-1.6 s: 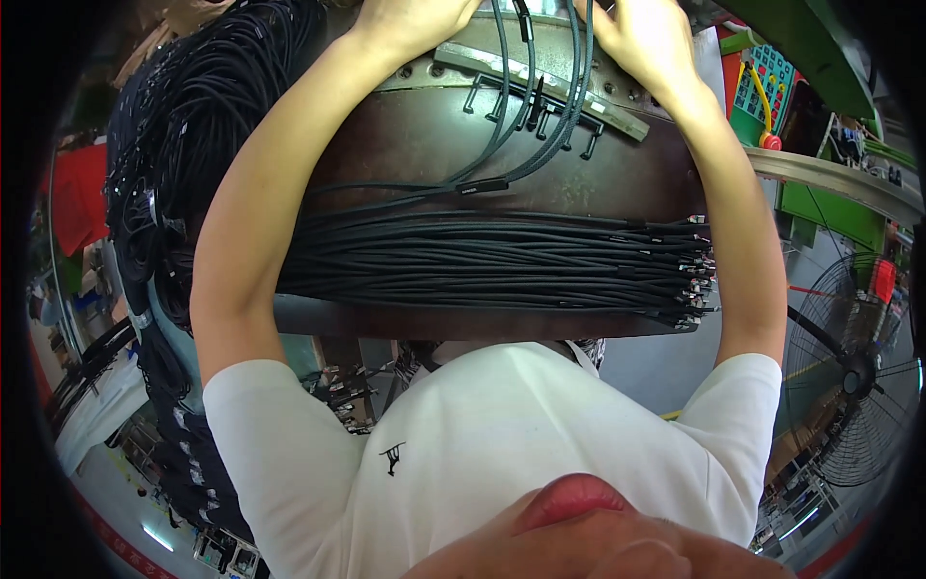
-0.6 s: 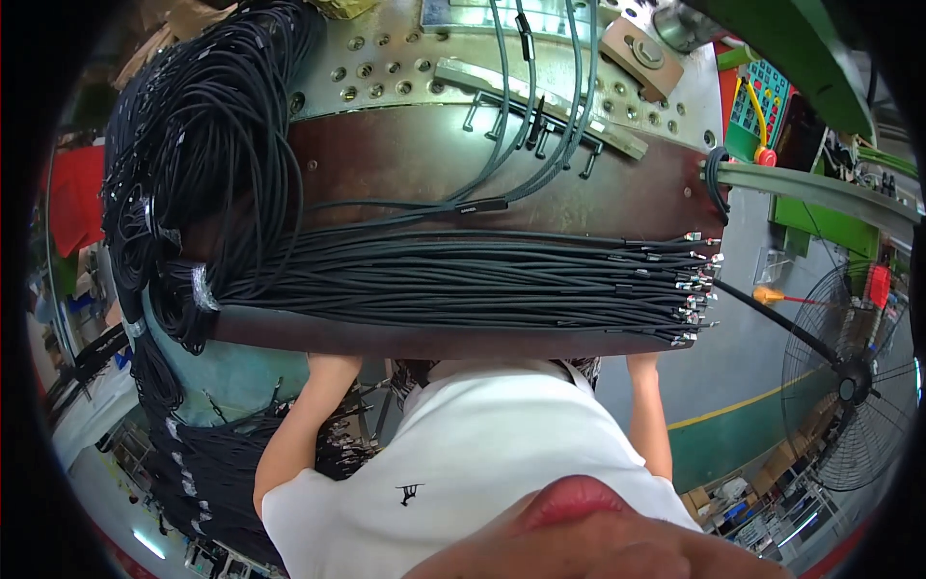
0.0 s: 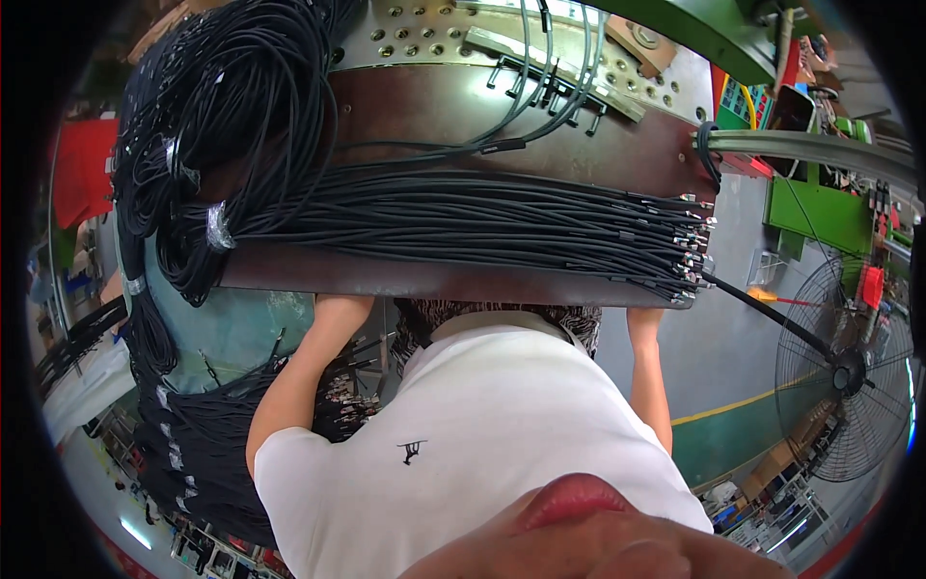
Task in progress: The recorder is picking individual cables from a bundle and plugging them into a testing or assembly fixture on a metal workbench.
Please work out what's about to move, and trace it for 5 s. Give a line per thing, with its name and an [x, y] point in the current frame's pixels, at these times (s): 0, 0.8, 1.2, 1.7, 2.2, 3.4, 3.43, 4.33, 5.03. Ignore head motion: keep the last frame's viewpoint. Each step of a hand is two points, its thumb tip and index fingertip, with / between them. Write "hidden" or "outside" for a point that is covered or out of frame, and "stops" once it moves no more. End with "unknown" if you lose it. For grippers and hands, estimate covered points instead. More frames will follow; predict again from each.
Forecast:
slotted metal jig bar: [557, 69] [557, 69] [557, 69] [563, 81] [561, 89] [584, 171] stops
black plastic molding runner: [547, 93] [603, 121] [763, 239] hidden hidden hidden hidden hidden hidden
bunch of four black cables: hidden hidden hidden [344, 167] [611, 230] [532, 238] [533, 238] [548, 264] [583, 271]
left hand: [366, 275]/[366, 269] [404, 237]/[391, 161] [335, 188]/[337, 169] [319, 173]/[322, 166] [659, 251]/[629, 253] [535, 217]/[565, 235] [534, 216]/[567, 234] [551, 240]/[569, 273] [598, 290]/[602, 310]
right hand: [630, 281]/[639, 262] [620, 136]/[645, 104] [760, 191]/[770, 181] [597, 93]/[602, 84] [583, 98]/[580, 75] [573, 174]/[577, 166] [575, 175]/[578, 167] [595, 179]/[595, 175] [632, 178]/[634, 167]

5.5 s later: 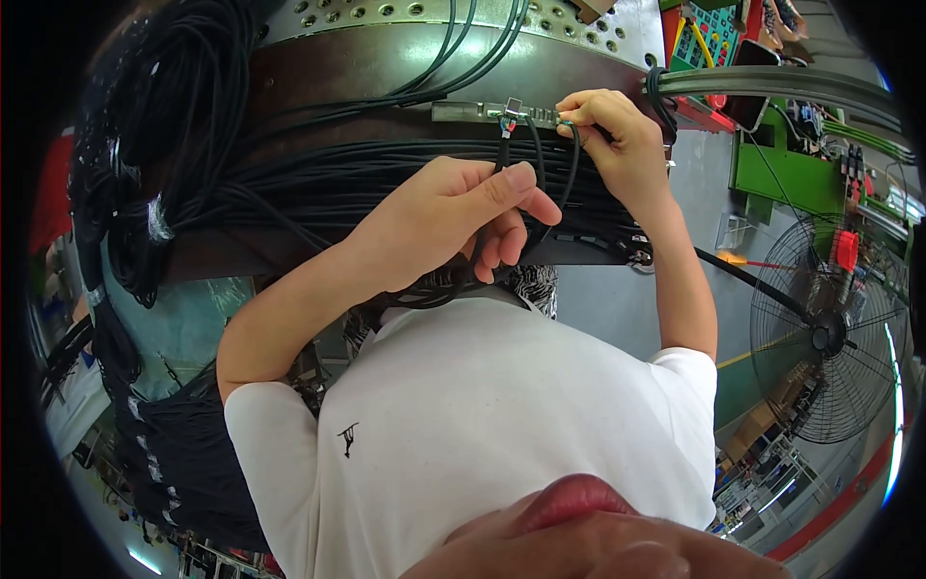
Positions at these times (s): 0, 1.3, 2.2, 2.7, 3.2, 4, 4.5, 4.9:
slotted metal jig bar: [527, 114] [530, 114] [521, 115] [518, 119] [527, 123] [527, 123] [527, 123] [494, 78]
slotted metal jig bar: hidden hidden hidden hidden hidden outside [471, 20] [453, 25]
black plastic molding runner: hidden hidden hidden hidden hidden outside [460, 37] [452, 39]
bunch of four black cables: [446, 75] [446, 75] [446, 75] [446, 75] [471, 49] [467, 73] [128, 106] hidden
bunch of four black cables: [509, 232] [504, 240] [512, 240] [525, 227] [530, 227] [530, 227] [530, 227] [506, 182]
left hand: [530, 167]/[544, 225] [287, 157]/[282, 184] [422, 298]/[405, 275] [411, 128]/[408, 143] outside outside/[520, 11] unknown
right hand: [569, 129]/[574, 119] [559, 129]/[561, 114] [606, 128]/[611, 112] [597, 131]/[583, 116] [603, 23]/[592, 2] outside [520, 37]/[531, 21] [516, 88]/[505, 67]

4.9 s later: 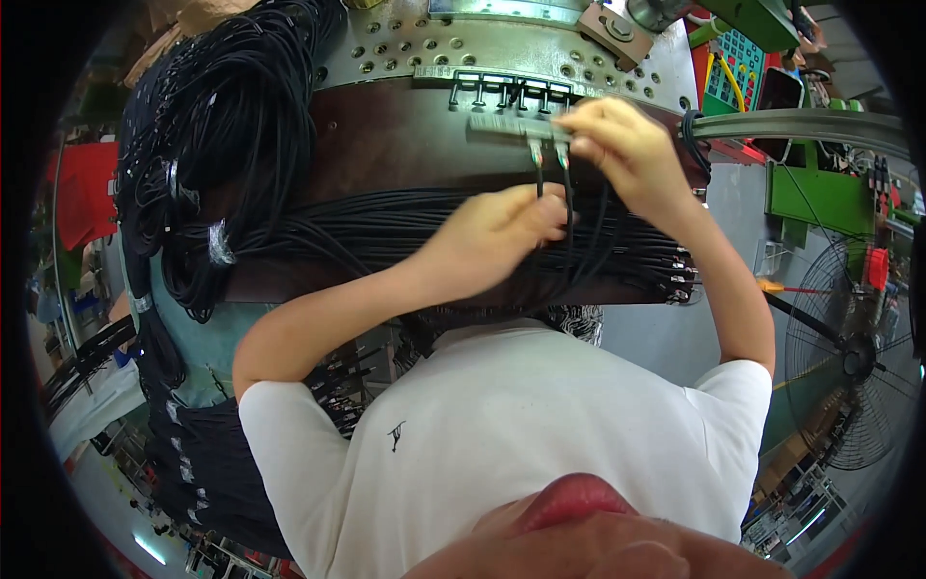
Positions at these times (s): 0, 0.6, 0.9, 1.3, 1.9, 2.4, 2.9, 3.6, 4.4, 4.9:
slotted metal jig bar: [550, 132] [530, 4] [533, 12] [524, 10] [504, 6] hidden hidden hidden hidden hidden
slotted metal jig bar: [509, 78] [509, 78] [509, 78] [509, 78] [509, 78] [509, 78] [509, 78] [553, 112] [573, 107] [583, 141]
black plastic molding runner: [509, 96] [509, 96] [509, 96] [509, 96] [509, 96] [509, 96] [509, 96] [557, 120] [598, 108] [617, 123]
bunch of four black cables: [561, 232] [478, 140] [501, 140] [493, 142] [481, 150] [481, 150] [481, 150] [403, 150] [473, 137] [473, 137]
left hand: [555, 186]/[570, 205] outside/[498, 7] outside outside [396, 337]/[396, 322] [367, 294]/[366, 286] [397, 294]/[385, 277] [406, 236]/[389, 168] [474, 234]/[452, 215] [561, 228]/[542, 177]
right hand: [571, 145]/[561, 124] outside [576, 6]/outside [579, 8]/outside [713, 281]/[728, 261] [629, 281]/[632, 265] [636, 303]/[642, 287] [557, 134]/[583, 99] [587, 89]/[606, 101] [593, 135]/[621, 124]

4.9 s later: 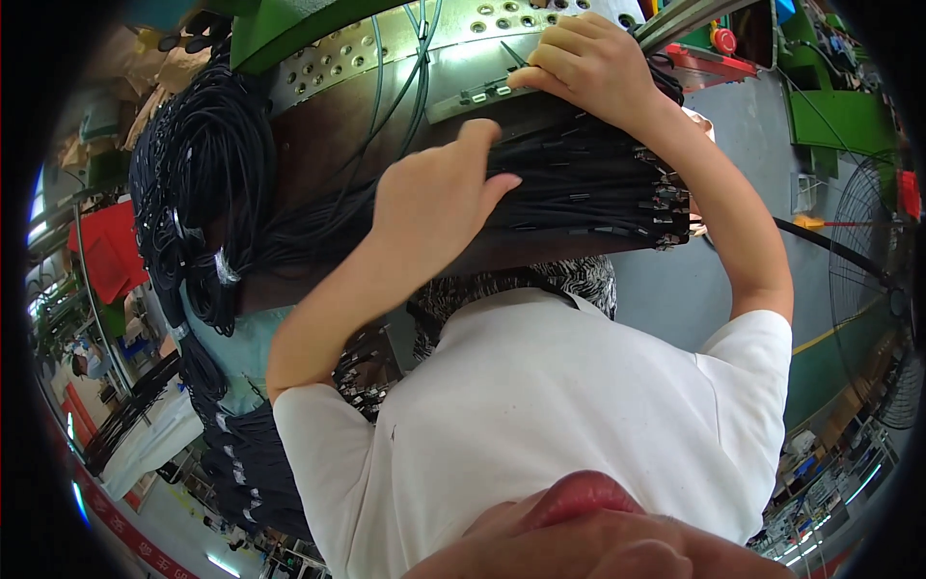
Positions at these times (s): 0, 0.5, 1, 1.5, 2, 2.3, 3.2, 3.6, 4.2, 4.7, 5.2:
slotted metal jig bar: [506, 90] [530, 92] [530, 92] [530, 92] [530, 92] [491, 127] [473, 133] [487, 129] [476, 134] [452, 136] [486, 131]
bunch of four black cables: hidden hidden [610, 158] [525, 188] [498, 176] [478, 178] [488, 225] [497, 230] [497, 229] [491, 231] [530, 213]
left hand: [508, 184]/[477, 139] [469, 187]/[440, 114] [642, 153]/[626, 169] [535, 198]/[542, 194] [487, 186]/[514, 172] [460, 171]/[497, 190] [464, 231]/[495, 247] [449, 195]/[496, 217] [473, 189]/[509, 223] [491, 180]/[518, 224] [503, 185]/[530, 230]
right hand: [518, 81]/[545, 60] [558, 59]/[593, 35] [642, 245]/[650, 224] [514, 128]/[496, 131] [500, 156]/[478, 125] [516, 128]/[505, 98] [512, 118]/[495, 106] [501, 128]/[500, 122] [506, 142]/[492, 128] [524, 156]/[497, 141] [548, 115]/[531, 106]

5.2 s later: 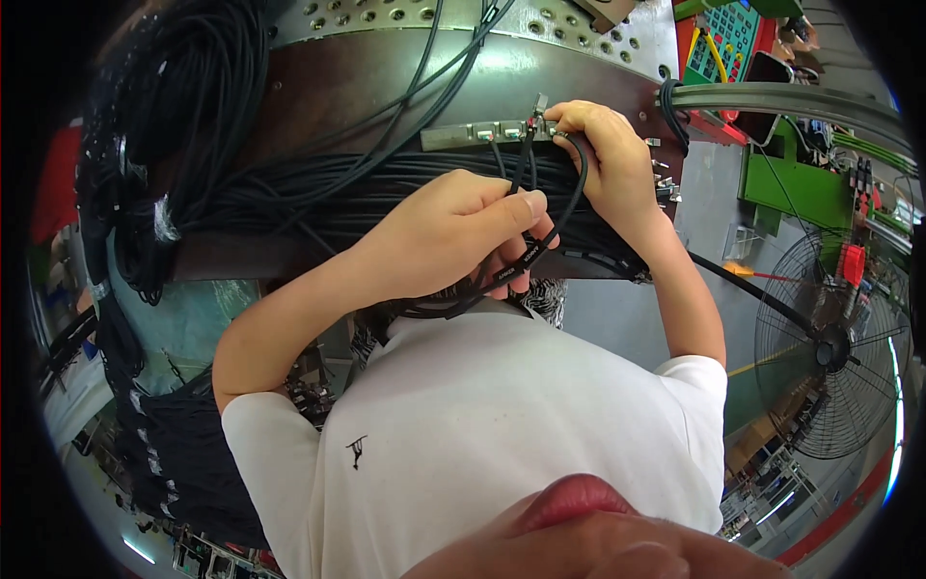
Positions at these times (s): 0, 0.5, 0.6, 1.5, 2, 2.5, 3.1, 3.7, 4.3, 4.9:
slotted metal jig bar: hidden hidden hidden hidden outside [502, 60] stops
slotted metal jig bar: [512, 132] [520, 132] [517, 135] [529, 140] [529, 140] [521, 141] outside outside outside outside
black plastic molding runner: hidden hidden hidden hidden [492, 5] [495, 87] stops
bunch of four black cables: [412, 113] [412, 113] [412, 113] [472, 81] [431, 114] hidden hidden hidden hidden hidden
bunch of four black cables: [532, 224] [548, 199] [551, 207] [529, 235] [529, 235] [521, 241] [424, 95] [453, 99] stops
left hand: [542, 196]/[544, 244] [562, 232]/[535, 257] [559, 241]/[534, 259] outside [443, 95]/[433, 142] [358, 108]/[382, 137] outside outside outside outside
right hand: [571, 134]/[563, 122] [591, 136]/[596, 129] [589, 142]/[590, 134] outside [525, 15]/[527, 14] [540, 153]/[540, 127] outside outside outside outside

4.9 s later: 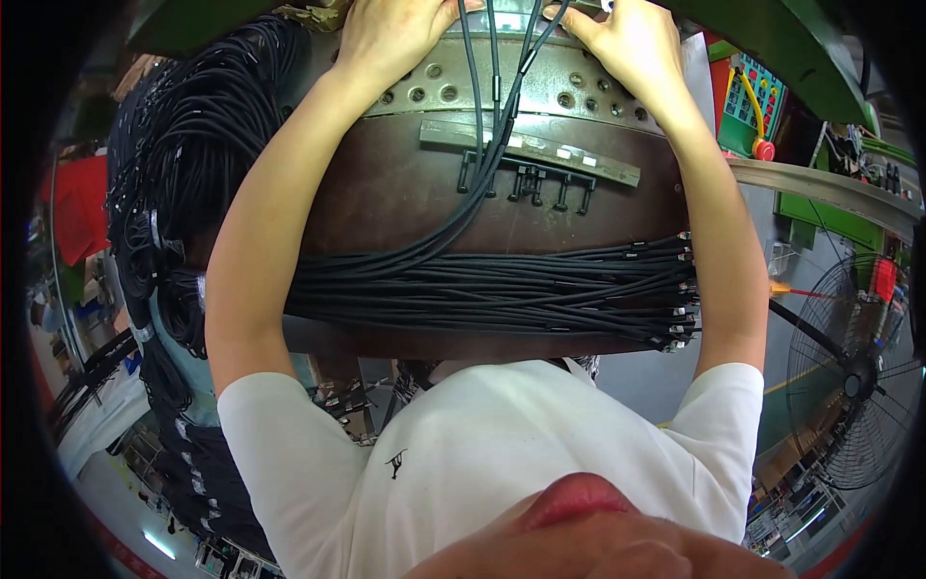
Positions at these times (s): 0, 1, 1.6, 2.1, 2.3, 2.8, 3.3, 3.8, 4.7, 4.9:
slotted metal jig bar: [531, 149] [531, 149] [531, 149] [531, 149] [531, 149] [531, 149] [531, 149] [556, 153] [564, 226] [566, 227]
black plastic molding runner: [527, 181] [527, 181] [527, 181] [527, 181] [527, 181] [600, 190] hidden hidden hidden hidden
bunch of four black cables: [483, 181] [467, 202] [467, 202] [467, 202] [467, 202] [438, 211] [483, 202] stops
bunch of four black cables: hidden hidden hidden hidden hidden hidden [387, 257] [653, 356] [510, 317] [513, 317]
left hand: [458, 3]/outside [391, 173]/[381, 83] [370, 313]/[362, 294] [366, 313]/[360, 296] [438, 415]/[444, 383] [409, 286]/[422, 231] [387, 269]/[382, 242] [669, 372]/[643, 380] [502, 312]/[528, 332] [507, 313]/[532, 336]
right hand: [555, 3]/outside [705, 213]/[713, 175] [622, 309]/[631, 288] [632, 306]/[636, 289] [611, 401]/[603, 378] [619, 207]/[642, 187] [566, 181]/[578, 122] [578, 149]/[579, 134] [546, 209]/[549, 199] [548, 212]/[547, 204]

